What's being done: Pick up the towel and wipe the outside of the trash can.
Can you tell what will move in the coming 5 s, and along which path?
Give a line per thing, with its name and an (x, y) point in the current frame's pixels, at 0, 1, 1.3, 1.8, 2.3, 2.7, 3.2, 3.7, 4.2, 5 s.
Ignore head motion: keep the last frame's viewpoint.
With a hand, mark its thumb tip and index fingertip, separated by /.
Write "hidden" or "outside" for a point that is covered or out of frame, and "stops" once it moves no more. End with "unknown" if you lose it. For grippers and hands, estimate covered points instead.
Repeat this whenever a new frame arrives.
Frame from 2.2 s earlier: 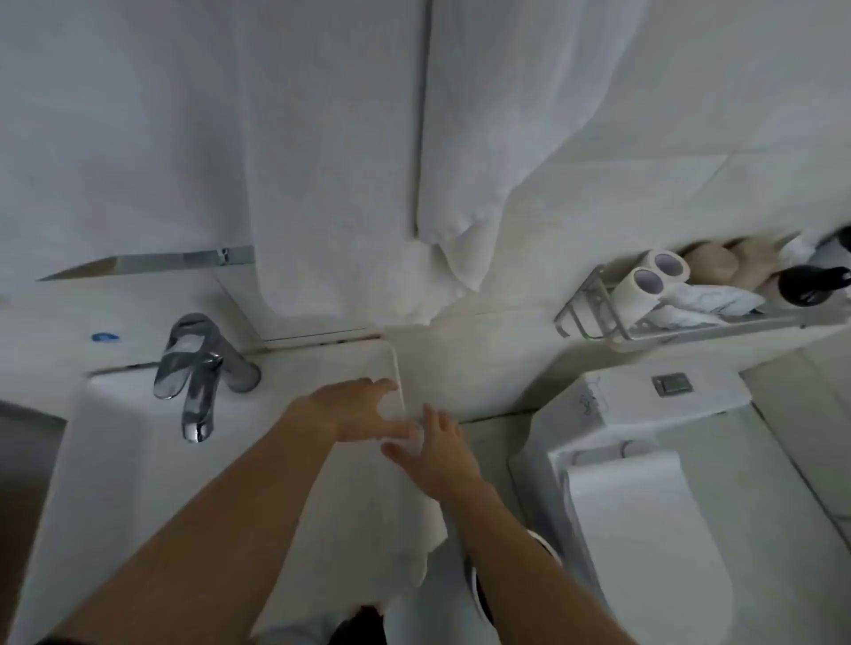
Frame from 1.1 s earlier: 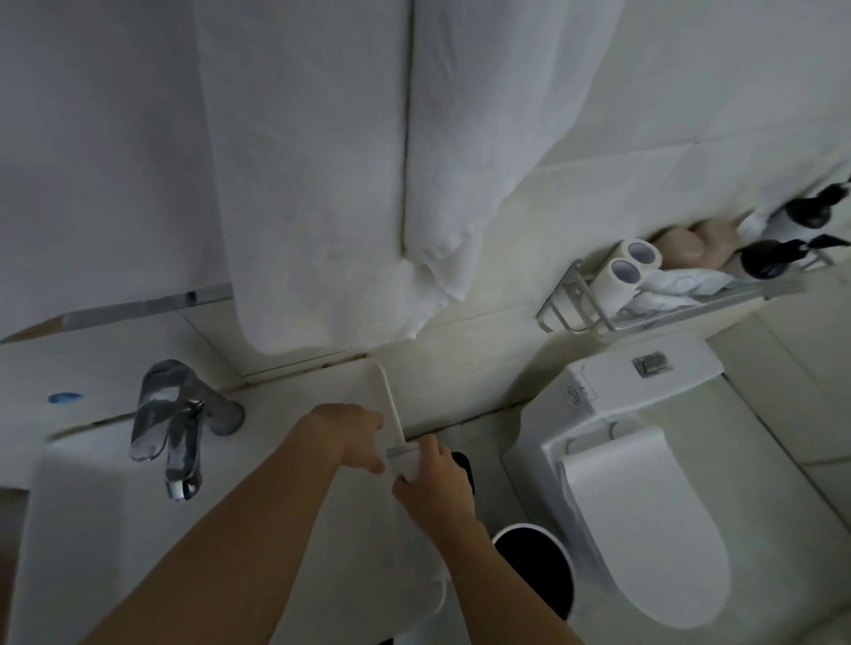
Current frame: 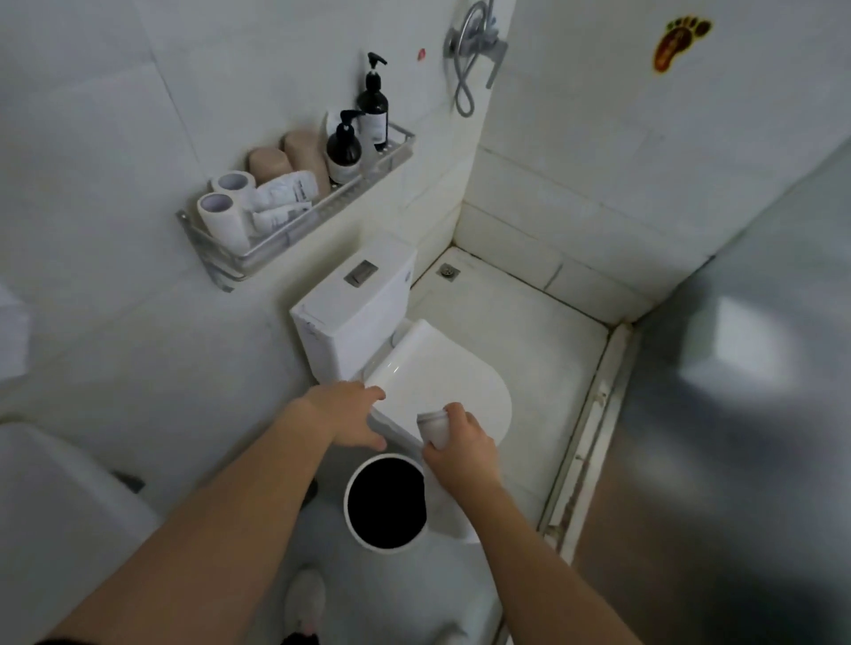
small white towel: (445, 492) (438, 469) (437, 470) (435, 479) (431, 478) (428, 483) (429, 483) (424, 528) (435, 533) (435, 534)
black trash can with white rim and deer print: (387, 503) (387, 503) (387, 503) (387, 503) (387, 503) (387, 503) (387, 503) (387, 503) (386, 508) (373, 527)
left hand: (390, 445)/(385, 392) (406, 455)/(413, 424) (410, 448)/(415, 420) (405, 460)/(412, 428) (400, 476)/(408, 443) (398, 481)/(405, 446) (406, 479)/(413, 443) (385, 571)/(392, 535) (371, 547)/(373, 541) (364, 505)/(369, 506)
right hand: (427, 440)/(443, 417) (436, 443)/(446, 430) (436, 444)/(446, 433) (435, 451)/(445, 440) (428, 449)/(439, 440) (427, 455)/(437, 445) (429, 455)/(441, 443) (424, 498)/(436, 485) (435, 504)/(444, 496) (439, 503)/(439, 494)

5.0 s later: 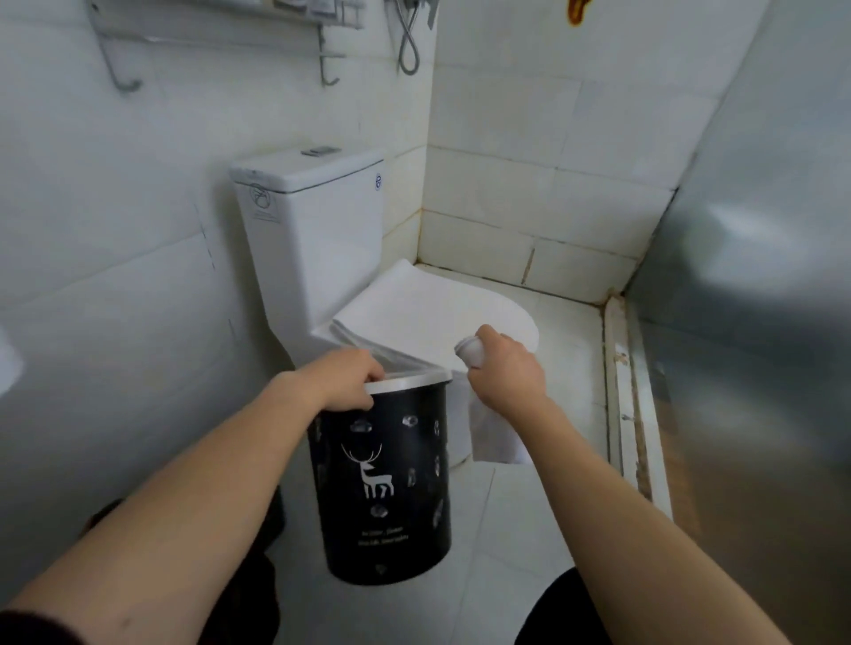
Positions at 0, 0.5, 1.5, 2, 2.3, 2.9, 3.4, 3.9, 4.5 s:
small white towel: (489, 415) (480, 364) (520, 251) (484, 219) (466, 214) (467, 221) (492, 245) (482, 234) (465, 236)
black trash can with white rim and deer print: (382, 472) (393, 358) (426, 278) (417, 267) (408, 267) (408, 268) (411, 263) stops
left hand: (362, 401)/(371, 400) (373, 264)/(392, 261) (418, 178)/(441, 170) (402, 177)/(427, 170) (389, 181)/(413, 175) (427, 183)/(405, 180) (440, 179)/(433, 172) (432, 166)/(441, 155) (441, 168)/(449, 152)
right hand: (483, 363)/(480, 349) (481, 314)/(462, 301) (507, 200)/(510, 186) (451, 153)/(471, 143) (449, 179)/(456, 148) (452, 179)/(458, 157) (476, 200)/(483, 183) (462, 197)/(476, 174) (453, 201)/(464, 186)

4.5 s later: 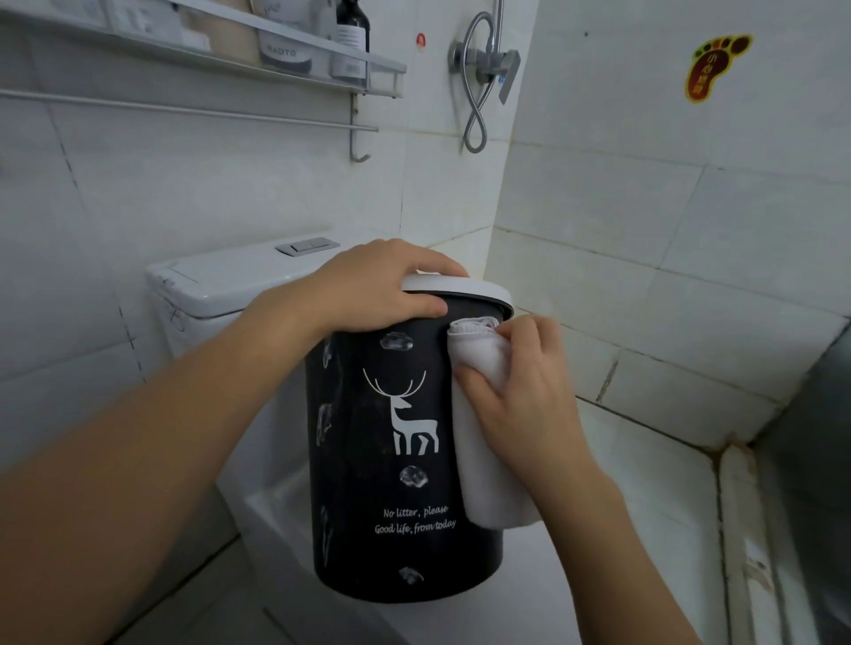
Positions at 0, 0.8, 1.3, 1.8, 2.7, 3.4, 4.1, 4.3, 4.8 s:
small white towel: (480, 436) (512, 423) (515, 428) (507, 424) (505, 477) (495, 472) (485, 500) (520, 484) (493, 496)
black trash can with white rim and deer print: (403, 439) (407, 450) (403, 449) (406, 447) (405, 434) (404, 424) (402, 424) (401, 424) (410, 414)
left hand: (449, 307)/(471, 275) (465, 316)/(488, 284) (455, 315)/(478, 280) (463, 313)/(489, 284) (457, 321)/(467, 265) (452, 316)/(464, 261) (449, 319)/(461, 271) (445, 315)/(459, 270) (457, 332)/(465, 267)
right hand: (466, 365)/(491, 340) (507, 355)/(505, 301) (507, 362)/(506, 310) (495, 349)/(493, 302) (481, 402)/(478, 358) (482, 461)/(470, 412) (471, 503)/(455, 447) (498, 472)/(490, 424) (479, 502)/(465, 448)

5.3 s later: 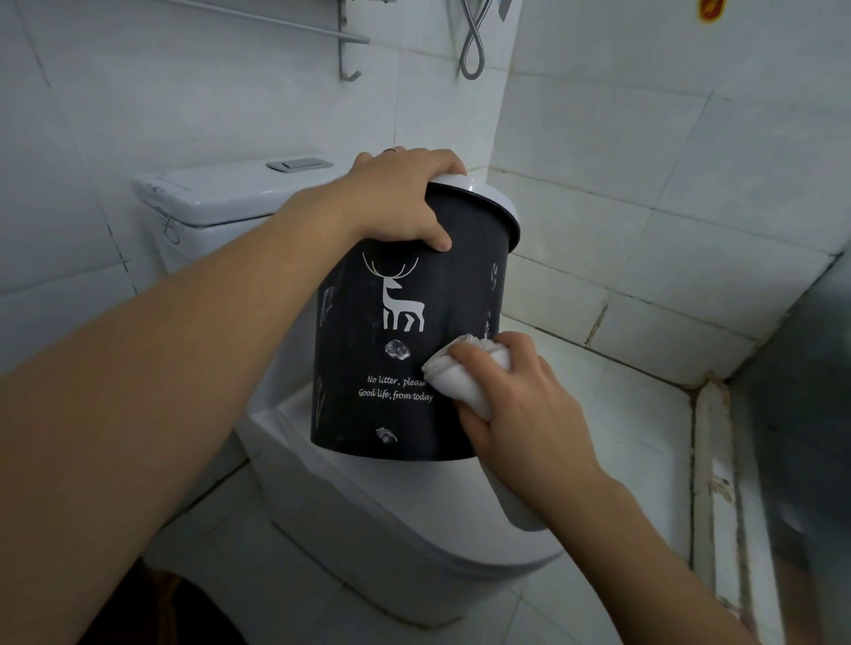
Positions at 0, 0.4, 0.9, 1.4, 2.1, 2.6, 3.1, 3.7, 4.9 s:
small white towel: (471, 395) (459, 425) (508, 408) (536, 402) (525, 334) (514, 329) (521, 318) (520, 313) (528, 384)
black trash can with white rim and deer print: (404, 322) (403, 322) (403, 321) (408, 340) (399, 352) (405, 356) (407, 360) (405, 355) (403, 346)
left hand: (451, 239)/(461, 175) (449, 240)/(458, 173) (440, 239)/(451, 178) (416, 212)/(416, 191) (435, 208)/(439, 202) (459, 227)/(469, 202) (467, 229)/(477, 204) (460, 225)/(468, 203) (463, 250)/(463, 181)
right hand: (461, 402)/(451, 354) (454, 447)/(439, 390) (485, 412)/(476, 354) (515, 354)/(516, 309) (508, 279)/(492, 235) (498, 292)/(485, 249) (506, 306)/(494, 259) (509, 299)/(495, 253) (506, 323)/(509, 276)

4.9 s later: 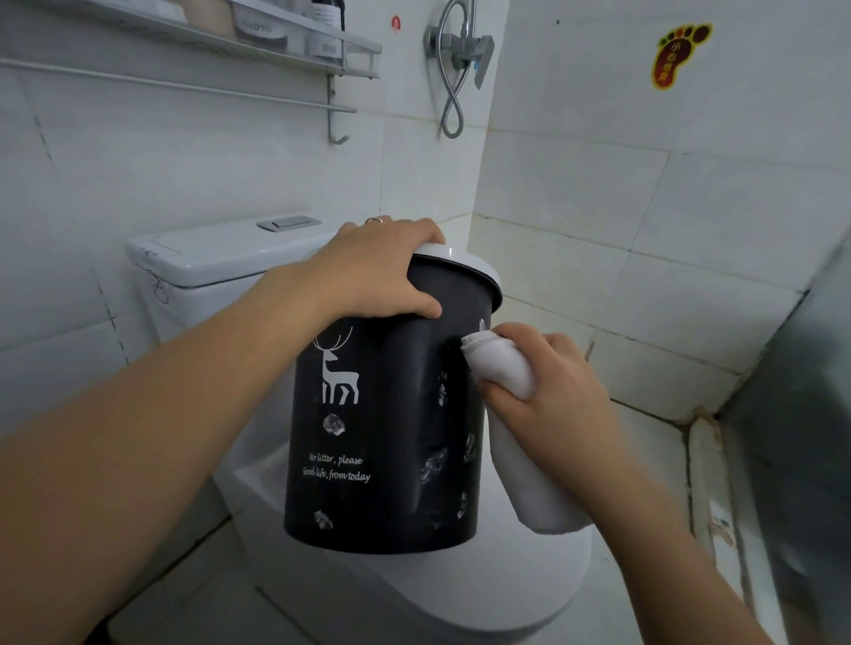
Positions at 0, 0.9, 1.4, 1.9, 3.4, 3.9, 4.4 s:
small white towel: (511, 439) (467, 421) (459, 408) (493, 468) (461, 465) (454, 474) (449, 514)
left hand: (444, 308)/(443, 242) (427, 300)/(425, 237) (432, 302)/(428, 242) (430, 301)/(425, 235) (419, 361)/(435, 240) stops
right hand: (487, 378)/(488, 333) (441, 404)/(441, 369) (442, 403)/(434, 368) (465, 425)/(461, 379) (439, 462)/(440, 416) (440, 480)/(436, 433) (445, 529)/(433, 470)

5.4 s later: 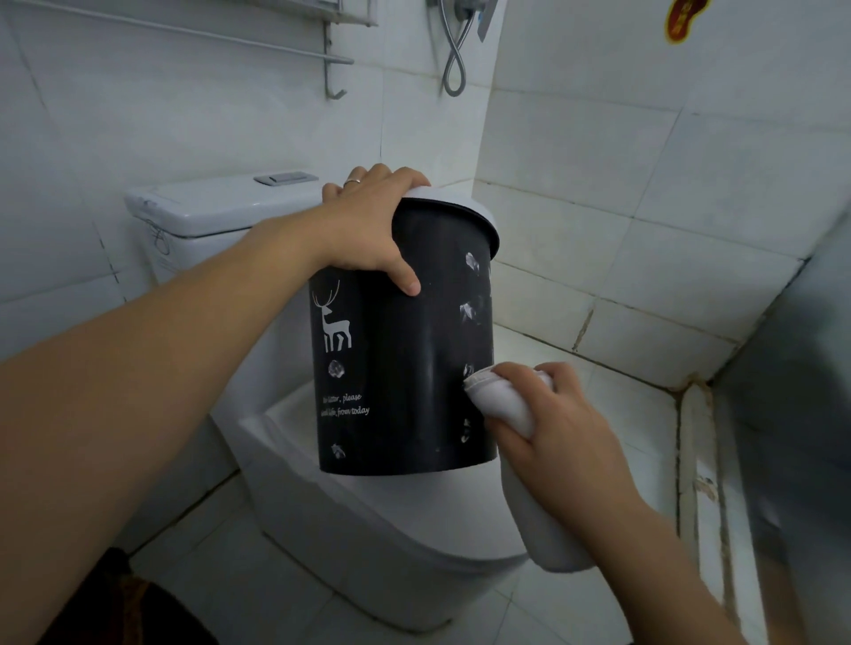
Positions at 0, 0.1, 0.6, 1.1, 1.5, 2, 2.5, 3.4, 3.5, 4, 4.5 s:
small white towel: (516, 479) (518, 477) (509, 482) (468, 452) (492, 450) (500, 449) (492, 444) (478, 491) (483, 491) (499, 490) (495, 482)
left hand: (419, 292)/(425, 186) (420, 287)/(426, 189) (426, 304)/(436, 184) (416, 302)/(424, 184) (414, 301)/(419, 184) (412, 301)/(418, 185) (415, 303)/(422, 187) (414, 304)/(424, 186) (414, 304)/(422, 186) (415, 309)/(425, 191) (417, 314)/(427, 197)
right hand: (491, 416)/(490, 373) (493, 416)/(490, 373) (481, 424)/(477, 383) (454, 463)/(451, 416) (477, 454)/(473, 412) (486, 459)/(483, 414) (478, 442)/(476, 404) (441, 458)/(448, 412) (454, 451)/(460, 406) (469, 435)/(476, 385) (468, 420)/(473, 377)

